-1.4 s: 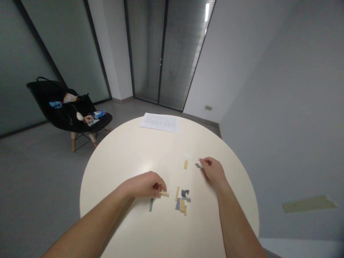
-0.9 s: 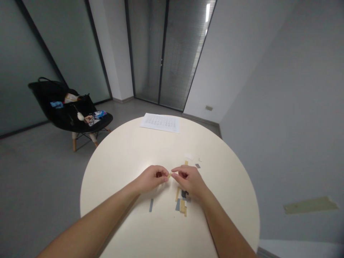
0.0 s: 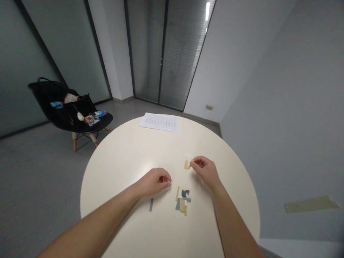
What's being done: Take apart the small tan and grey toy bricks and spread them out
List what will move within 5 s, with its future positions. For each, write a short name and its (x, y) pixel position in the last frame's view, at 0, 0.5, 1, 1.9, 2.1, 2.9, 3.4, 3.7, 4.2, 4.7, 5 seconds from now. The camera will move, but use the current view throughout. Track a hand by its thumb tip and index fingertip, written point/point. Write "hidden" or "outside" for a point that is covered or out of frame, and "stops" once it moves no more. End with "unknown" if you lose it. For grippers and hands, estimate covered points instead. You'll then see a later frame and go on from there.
thin tan brick strip: (190, 166) (200, 175) (197, 183) (203, 181) (203, 180) (208, 180) (212, 180) (213, 180) (210, 180) (206, 181) (201, 180)
left hand: (169, 184)/(170, 183) (171, 190)/(174, 185) (175, 198)/(178, 184) (178, 204)/(186, 190) (179, 204)/(183, 198) (178, 205)/(179, 199) (178, 202)/(175, 199) (178, 203)/(175, 199) (178, 203)/(175, 199) (178, 203)/(179, 194) (177, 198)/(180, 177)
right hand: (190, 162)/(192, 164) (199, 168)/(200, 166) (195, 177)/(199, 176) (200, 175)/(204, 175) (200, 175)/(205, 175) (204, 175)/(208, 179) (208, 174)/(214, 182) (210, 174)/(211, 177) (213, 173)/(214, 177) (204, 176)/(206, 178) (198, 173)/(202, 175)

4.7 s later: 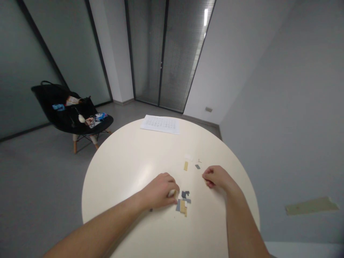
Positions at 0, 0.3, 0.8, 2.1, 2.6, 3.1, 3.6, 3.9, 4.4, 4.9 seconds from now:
thin tan brick strip: (177, 194) (177, 189) (176, 179) (208, 180) (208, 181) (204, 182) (202, 183) (201, 182) (201, 179) (201, 179)
small white brick: hidden hidden hidden hidden hidden hidden hidden (178, 194) (173, 194) (174, 187)
left hand: (178, 204)/(179, 195) (177, 198)/(180, 178) (178, 188)/(176, 168) (170, 179)/(174, 174) (170, 180)/(174, 176) (172, 183)/(177, 183) (174, 193)/(185, 195) (175, 194)/(181, 197) (171, 194)/(174, 194) (169, 185)/(171, 187)
right hand: (203, 177)/(205, 179) (198, 174)/(201, 176) (174, 184)/(178, 187) (205, 175)/(208, 173) (204, 176)/(205, 174) (201, 177)/(202, 180) (198, 177)/(198, 174) (197, 174)/(199, 175) (202, 166)/(202, 170) (198, 165)/(199, 168)

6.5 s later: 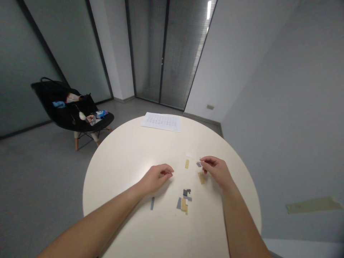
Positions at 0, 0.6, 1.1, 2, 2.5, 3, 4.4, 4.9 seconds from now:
small white brick: (199, 162) (214, 159) (213, 163) (212, 166) stops
left hand: (170, 175)/(173, 174) (170, 176)/(173, 176) (169, 176)/(172, 178) (168, 177)/(172, 178) (168, 177)/(172, 178) (169, 177)/(173, 179) (184, 215)/(190, 199) (183, 208)/(186, 202)
right hand: (200, 162)/(201, 162) (216, 157)/(215, 156) (215, 159)/(212, 158) (214, 164)/(210, 162) stops

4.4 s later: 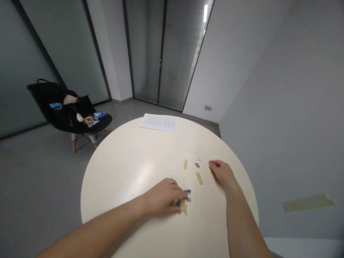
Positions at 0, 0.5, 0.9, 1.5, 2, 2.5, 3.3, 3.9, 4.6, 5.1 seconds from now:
grey wedge plate: (178, 203) (177, 200) (178, 198) (176, 191) (174, 185) (174, 176) (174, 175) (174, 175) (190, 165) (203, 160)
left hand: (183, 215)/(189, 200) (182, 208)/(185, 202) (177, 199)/(186, 201) (170, 192)/(179, 192) (170, 189)/(176, 186) (172, 179)/(173, 178) stops
right hand: (210, 164)/(209, 163) (210, 164)/(209, 163) (210, 164)/(209, 163) (211, 163)/(210, 163) (208, 158)/(208, 158) (189, 165)/(189, 164) (177, 176)/(175, 174) (177, 177)/(175, 177) (192, 165)/(192, 167) (205, 160)/(205, 161)

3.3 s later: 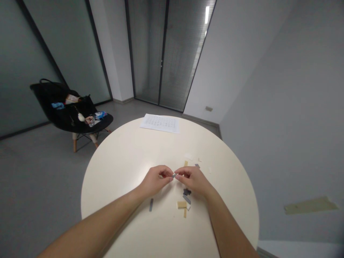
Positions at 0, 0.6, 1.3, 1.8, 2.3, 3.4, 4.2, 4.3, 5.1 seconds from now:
grey wedge plate: (174, 176) (174, 175) (190, 165) (203, 161) (213, 162) (215, 167) stops
right hand: (176, 176)/(174, 174) (176, 177)/(175, 178) (192, 166)/(192, 167) (205, 161)/(205, 162) (214, 160)/(216, 161) (215, 164)/(213, 162) stops

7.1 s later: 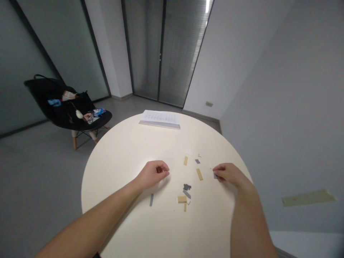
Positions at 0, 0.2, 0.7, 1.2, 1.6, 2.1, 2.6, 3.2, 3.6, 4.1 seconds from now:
thin grey brick strip: (152, 200) (152, 200) (152, 200) (152, 200) (152, 200) (151, 200) (157, 192) (168, 177) (169, 175) (172, 176)
left hand: (168, 173)/(168, 174) (168, 173)/(168, 173) (167, 173)/(167, 173) (167, 177)/(167, 178) (153, 190)/(157, 190) (147, 199)/(155, 198) (151, 191)/(154, 193) (165, 178)/(165, 179) (167, 177)/(167, 179) (168, 178)/(168, 179)
right hand: (215, 173)/(213, 175) (215, 174)/(214, 175) (215, 174)/(214, 175) (215, 174)/(214, 175) (214, 173)/(214, 175) (218, 163)/(218, 168) unknown

